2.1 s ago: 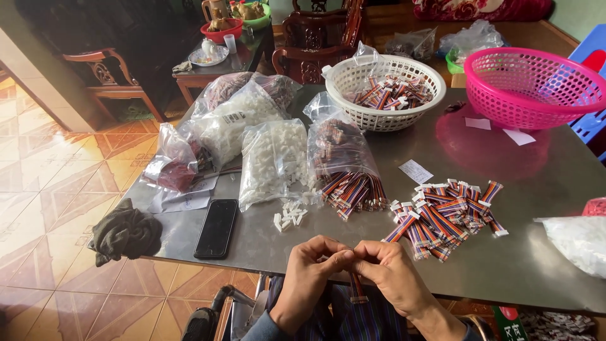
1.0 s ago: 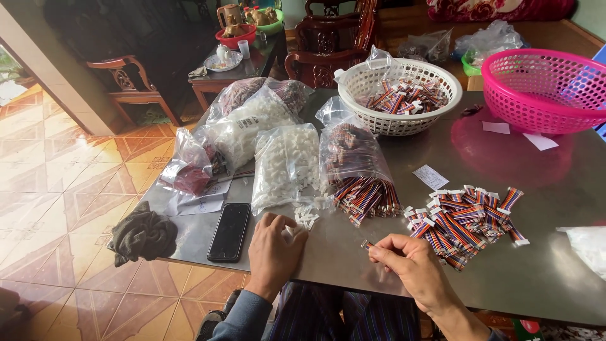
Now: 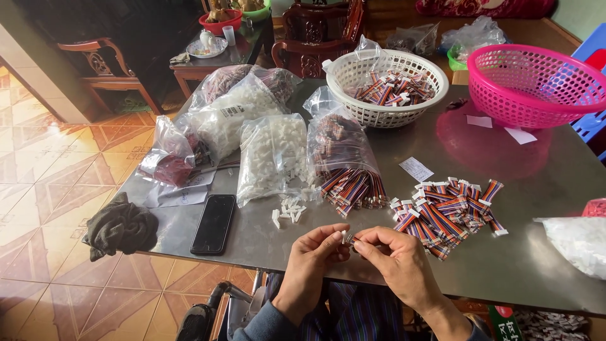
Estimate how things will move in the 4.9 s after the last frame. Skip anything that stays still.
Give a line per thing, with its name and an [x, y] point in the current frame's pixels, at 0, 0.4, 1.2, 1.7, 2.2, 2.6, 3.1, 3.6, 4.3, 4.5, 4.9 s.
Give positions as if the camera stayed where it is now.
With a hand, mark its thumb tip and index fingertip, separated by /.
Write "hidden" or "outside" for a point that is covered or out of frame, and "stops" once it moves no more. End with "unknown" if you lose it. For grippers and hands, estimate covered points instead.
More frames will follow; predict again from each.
multicolored ribbon cable: [360, 246] [361, 248] [361, 251] [362, 253] [360, 250] [361, 250] [358, 249] [357, 249] [354, 255] stops
small white plastic connector: [345, 237] [346, 238] [350, 244] [347, 248] [347, 244] [348, 243] [345, 242] [344, 240] [343, 245] [345, 251] [345, 250]
left hand: [342, 234]/[349, 227] [346, 234]/[352, 232] [347, 240]/[354, 236] [346, 247]/[352, 241] [347, 242]/[350, 237] [348, 242]/[353, 236] [339, 243]/[350, 239] [337, 230]/[347, 241] [344, 232]/[343, 249] stops
right hand: [356, 244]/[351, 252] [355, 245]/[353, 252] [355, 248]/[357, 263] [353, 252]/[359, 261] [352, 247]/[351, 257] [353, 249]/[358, 262] [352, 251]/[345, 248] [350, 246]/[351, 255] [347, 246]/[347, 259] [348, 252]/[351, 261] [346, 248]/[342, 256]

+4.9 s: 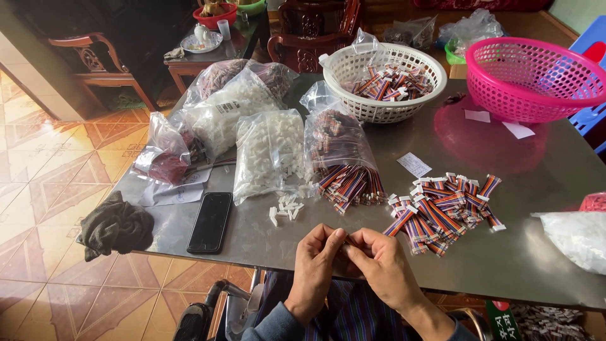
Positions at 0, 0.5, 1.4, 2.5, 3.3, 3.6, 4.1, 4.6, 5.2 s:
multicolored ribbon cable: [349, 253] [359, 258] [427, 216] [427, 226] stops
small white plastic connector: [343, 247] [344, 246] [411, 198] [405, 216] stops
multicolored ribbon cable: hidden hidden hidden [355, 235] [356, 254] [354, 267] [356, 277] [359, 260] [362, 244]
left hand: [342, 230]/[341, 247] [344, 231]/[341, 246] [334, 184]/[334, 194] [358, 246]/[348, 217] [358, 271]/[344, 227] [349, 246]/[346, 241] [354, 251]/[345, 257] [347, 241]/[343, 249] [291, 231]/[294, 222]
right hand: [343, 245]/[340, 253] [348, 245]/[345, 257] [414, 219]/[421, 218] [350, 246]/[347, 243] [352, 243]/[351, 242] [346, 249]/[350, 261] [343, 255]/[349, 270] [344, 252]/[343, 258] [356, 242]/[356, 253]

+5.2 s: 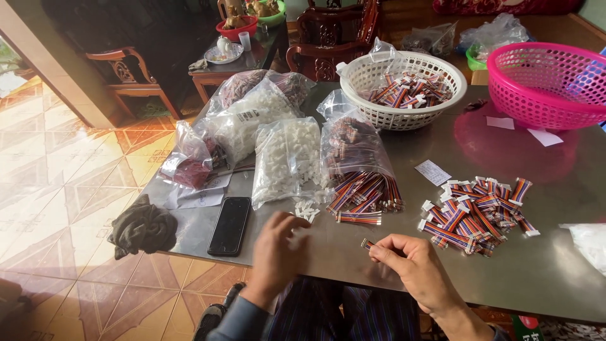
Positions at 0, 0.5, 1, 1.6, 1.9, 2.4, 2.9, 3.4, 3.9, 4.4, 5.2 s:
small white plastic connector: hidden [287, 241] [359, 245] [361, 249] stops
left hand: [306, 237]/[309, 228] [301, 230]/[299, 231] [357, 244]/[360, 238] [358, 247]/[364, 243] [359, 249]/[364, 244] [358, 255]/[364, 247] [358, 254]/[364, 248] [360, 253]/[364, 246] stops
right hand: [371, 249]/[371, 261] [372, 248]/[376, 261] [369, 253]/[368, 261] [369, 254]/[373, 270] [369, 255]/[372, 272] [371, 257]/[375, 273] [370, 257]/[374, 270] [368, 257]/[370, 267] [370, 255]/[373, 268] [369, 256]/[372, 265] [365, 258]/[367, 268]

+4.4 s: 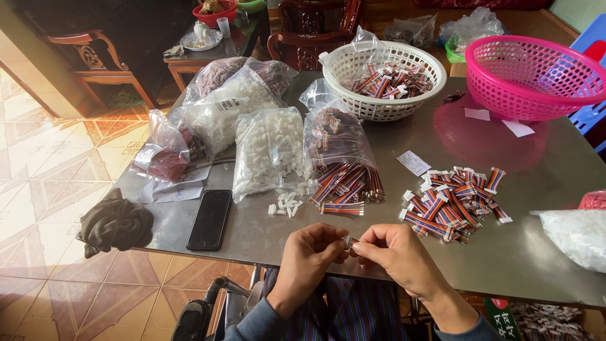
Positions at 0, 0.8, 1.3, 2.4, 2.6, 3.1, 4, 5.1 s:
multicolored ribbon cable: [359, 246] [359, 245] [359, 245] [349, 245] [348, 247] [358, 258] [412, 221] [417, 225]
small white plastic connector: [347, 242] [346, 240] [346, 241] hidden hidden [340, 247] [392, 211] hidden
multicolored ribbon cable: [342, 208] [342, 208] [342, 208] [342, 208] [342, 208] [342, 208] [342, 208] [358, 237]
left hand: [345, 242]/[348, 237] [344, 239]/[348, 235] [345, 239]/[348, 235] [341, 231]/[341, 244] [342, 233]/[342, 247] [341, 232]/[334, 248] [319, 213]/[336, 196] [357, 253]/[348, 221]
right hand: [352, 246]/[355, 255] [349, 248]/[351, 259] [348, 247]/[349, 257] [344, 244]/[339, 257] [342, 245]/[340, 256] [347, 244]/[344, 257] [397, 219]/[403, 225] [351, 246]/[349, 247]

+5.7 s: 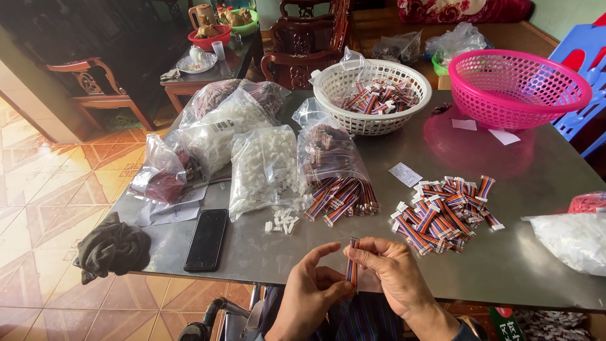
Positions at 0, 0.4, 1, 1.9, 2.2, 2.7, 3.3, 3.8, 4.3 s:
multicolored ribbon cable: [352, 264] [351, 290] [360, 284] [361, 285] [347, 261] [358, 248] [359, 249] [360, 253] [356, 256]
small white plastic connector: hidden hidden hidden hidden hidden hidden [307, 257] [338, 245] [341, 248]
left hand: [352, 285]/[342, 247] [347, 260]/[342, 264] [347, 252]/[343, 259] [349, 258]/[342, 262] [339, 245]/[334, 256] [278, 234]/[271, 226] [328, 245]/[332, 243] [335, 242]/[342, 237] [338, 243]/[345, 239]
right hand: [349, 254]/[347, 252] [337, 269]/[338, 278] [342, 263]/[340, 270] [344, 265]/[354, 278] [341, 258]/[338, 261] [354, 246]/[353, 258] [352, 245]/[353, 259] [356, 251]/[355, 260] [351, 255]/[350, 262]

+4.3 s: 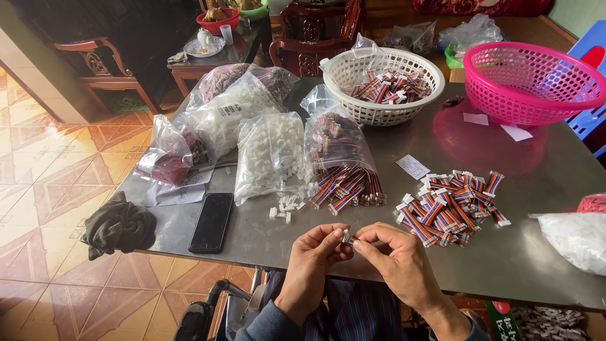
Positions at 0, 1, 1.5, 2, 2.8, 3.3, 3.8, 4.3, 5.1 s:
left hand: [343, 231]/[349, 227] [344, 234]/[350, 232] [345, 240]/[351, 235] [346, 249]/[353, 238] [342, 243]/[347, 236] [345, 242]/[351, 236] [342, 240]/[349, 234] [345, 243]/[350, 237] [343, 234]/[344, 244]
right hand: [355, 243]/[355, 250] [355, 244]/[359, 255] [355, 246]/[358, 263] [360, 251]/[365, 263] [350, 248]/[352, 262] [352, 252]/[353, 257] [347, 249]/[352, 262] [348, 251]/[350, 263] [346, 246]/[343, 261]

